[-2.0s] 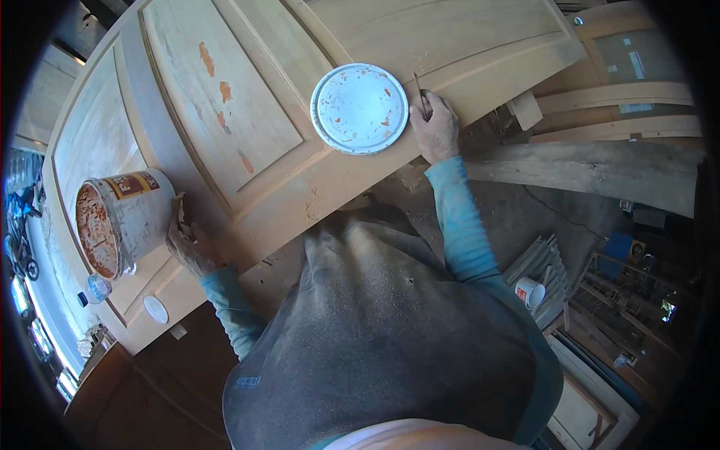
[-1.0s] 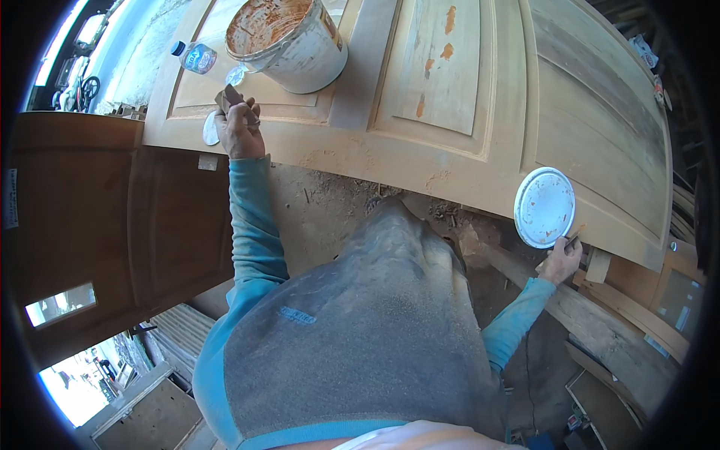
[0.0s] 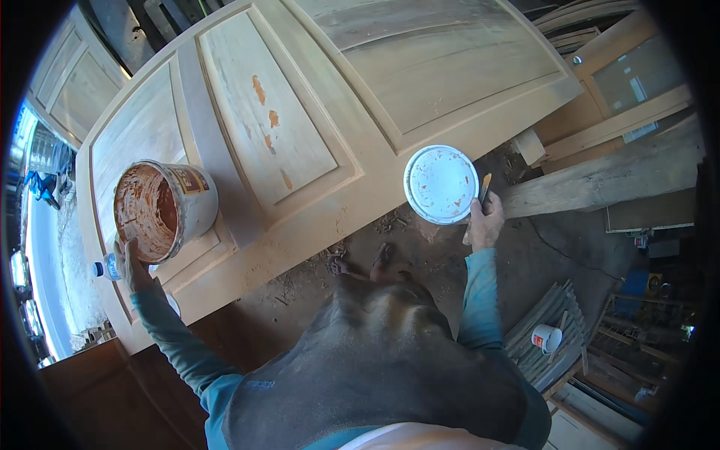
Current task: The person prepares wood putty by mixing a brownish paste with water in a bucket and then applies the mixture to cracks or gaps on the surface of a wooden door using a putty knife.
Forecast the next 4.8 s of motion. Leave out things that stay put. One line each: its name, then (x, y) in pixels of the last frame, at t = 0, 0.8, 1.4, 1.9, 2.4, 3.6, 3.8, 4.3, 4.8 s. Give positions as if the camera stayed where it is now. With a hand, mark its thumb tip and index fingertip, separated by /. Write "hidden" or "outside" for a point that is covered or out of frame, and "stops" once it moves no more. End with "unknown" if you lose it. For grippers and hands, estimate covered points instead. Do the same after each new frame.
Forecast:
white bucket of brown putty: (164, 209) (382, 190) (441, 195) (491, 158) (521, 105) (446, 45) (448, 50) (437, 62) (445, 72)
large round white bucket lid: (441, 184) (446, 241) (474, 263) (514, 235) (538, 161) (472, 54) (457, 42) (438, 17) outside
putty knife: (484, 196) (476, 241) (499, 273) (539, 237) (561, 153) (484, 42) (468, 31) (447, 7) outside
folded piece of sandpaper: (119, 245) (348, 157) (424, 162) (474, 134) (499, 84) (452, 47) (462, 54) (465, 69) (485, 78)
left hand: (130, 237)/(125, 227) (356, 168)/(353, 152) (425, 174)/(426, 159) (477, 143)/(474, 129) (508, 91)/(498, 81) (455, 48)/(442, 47) (459, 51)/(448, 53) (461, 65)/(453, 73) (475, 71)/(472, 83)
right hand: (473, 199)/(482, 189) (468, 242)/(476, 235) (494, 264)/(501, 266) (533, 234)/(538, 236) (557, 155)/(558, 156) (485, 45)/(484, 45) (471, 34)/(468, 34) (449, 10)/(448, 10) outside

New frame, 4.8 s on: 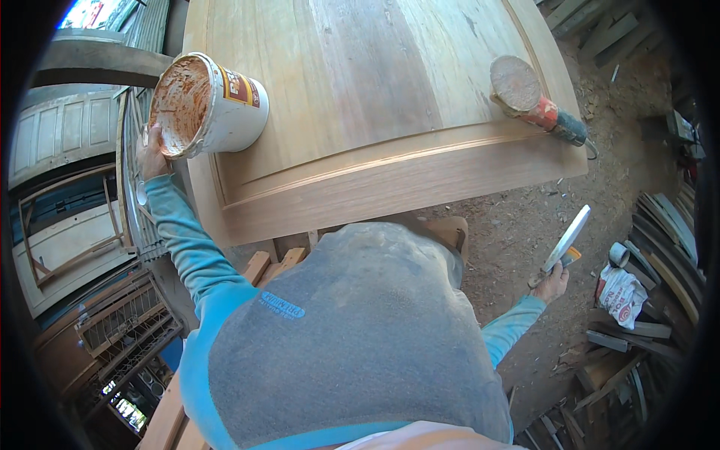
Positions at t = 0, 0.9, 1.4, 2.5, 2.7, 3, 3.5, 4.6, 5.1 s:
white bucket of brown putty: (207, 107) (378, 182) (421, 190) (506, 150) (402, 109) (371, 80) (429, 94) stops
large round white bucket lid: (567, 237) (611, 106) (587, 79) (567, 26) (563, 7) outside outside stops
putty knife: (565, 261) (622, 118) (605, 80) (575, 10) outside outside outside (508, 42) (504, 68)
folded piece of sandpaper: (145, 135) (285, 266) (319, 293) (401, 293) (317, 228) (282, 189) hidden (443, 180) (443, 180)
red and black angle grinder with sanding disc: (538, 107) (538, 107) (538, 107) (538, 107) (538, 107) (538, 107) (538, 107) (543, 166) (534, 162)
left hand: (155, 124)/(156, 120) (289, 240)/(266, 232) (320, 270)/(299, 258) (390, 261)/(355, 266) (317, 196)/(290, 215) (281, 163)/(266, 180) (397, 184)/(371, 202) (545, 147)/(511, 168) (537, 152)/(508, 184)
right hand: (559, 261)/(556, 259) (620, 123)/(616, 122) (604, 87)/(603, 87) (575, 17)/(575, 18) (572, 2)/(572, 2) outside outside (512, 34)/(498, 42) (517, 68)/(500, 64)

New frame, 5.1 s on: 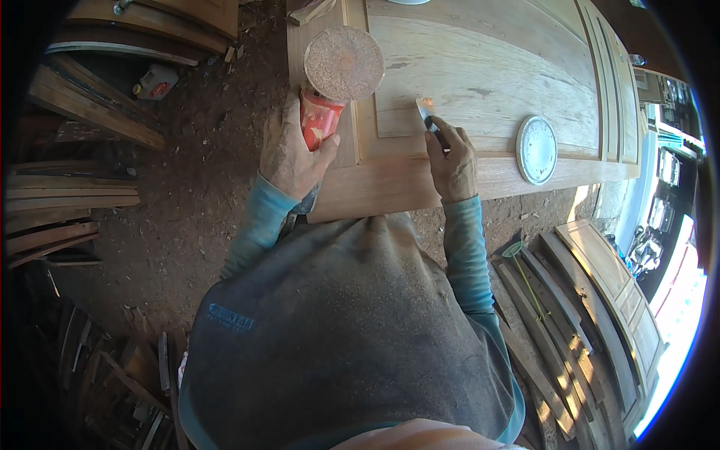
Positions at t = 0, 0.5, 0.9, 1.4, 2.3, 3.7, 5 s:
putty knife: (431, 119) (422, 114) (419, 115) (412, 116) (408, 113) (425, 111) (432, 106)
left hand: (333, 139)/(296, 88) (328, 135)/(292, 93) (327, 135)/(297, 93) (325, 135)/(300, 94) (329, 133)/(298, 91) (329, 124)/(298, 89) (328, 121)/(298, 88)
right hand: (432, 135)/(434, 117) (423, 131)/(428, 114) (419, 131)/(424, 114) (412, 133)/(417, 116) (410, 131)/(414, 113) (428, 136)/(427, 111) (449, 124)/(433, 107)

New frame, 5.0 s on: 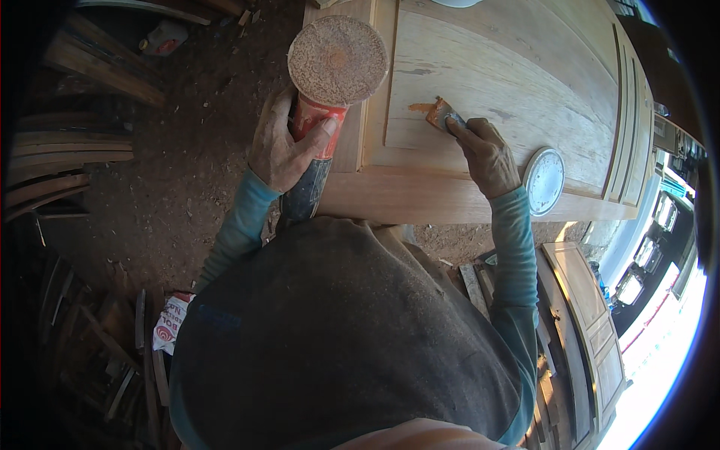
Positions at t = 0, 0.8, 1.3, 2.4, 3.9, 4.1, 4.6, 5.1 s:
putty knife: (449, 119) outside outside (503, 39) hidden hidden outside outside
red and black angle grinder with sanding disc: (319, 124) (322, 121) (324, 126) (315, 125) (320, 133) (321, 138) (322, 138) (323, 132)
left hand: (335, 124)/(309, 79) (331, 117)/(307, 77) (321, 111)/(302, 76) (321, 109)/(306, 71) (322, 117)/(305, 81) (329, 122)/(309, 82) (329, 122)/(308, 82) (326, 113)/(310, 79)
right hand: (463, 141)/(450, 121) outside (533, 5)/outside (494, 61)/(506, 39) outside outside outside outside

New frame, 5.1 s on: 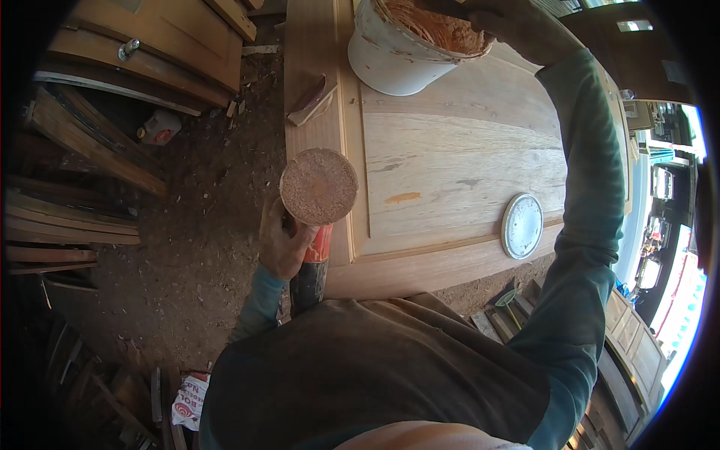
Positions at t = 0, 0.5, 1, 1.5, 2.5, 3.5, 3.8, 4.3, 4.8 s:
putty knife: (452, 9) (457, 7) (462, 6) (467, 4) hidden (477, 162) (444, 209) (404, 225) (410, 209)
right hand: (468, 17)/(470, 21) (422, 47)/(421, 51) (421, 45)/(426, 49) (488, 12)/(489, 22) (515, 43)/(512, 53) (483, 175)/(473, 176) (448, 222)/(445, 205) (405, 247)/(411, 223) (408, 231)/(413, 210)

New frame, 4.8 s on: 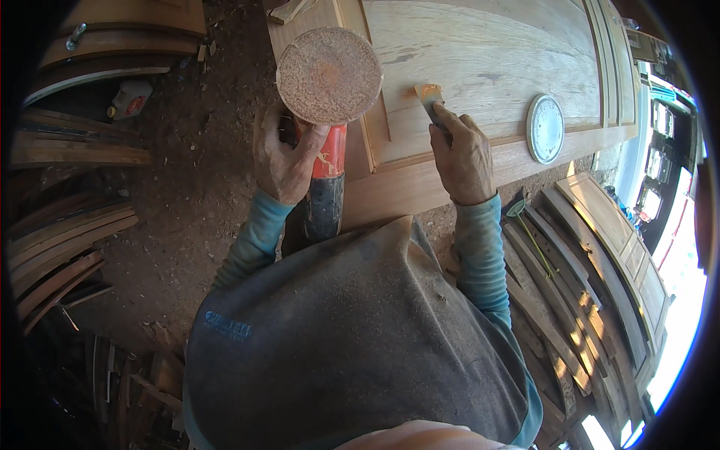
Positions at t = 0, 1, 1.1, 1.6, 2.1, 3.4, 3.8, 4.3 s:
putty knife: (433, 107) (433, 70) (430, 61) (436, 59) (427, 53) (481, 43) (487, 37) (463, 52)
left hand: (327, 122)/(299, 97) (329, 123)/(298, 95) (329, 123)/(299, 96) (328, 125)/(298, 99) (326, 124)/(296, 96) (337, 137)/(296, 100) stops
right hand: (434, 131)/(437, 109) (435, 87)/(438, 71) (432, 79)/(434, 64) (437, 79)/(437, 65) (429, 69)/(432, 54) (484, 53)/(485, 44) (489, 53)/(488, 44) (469, 64)/(466, 52)

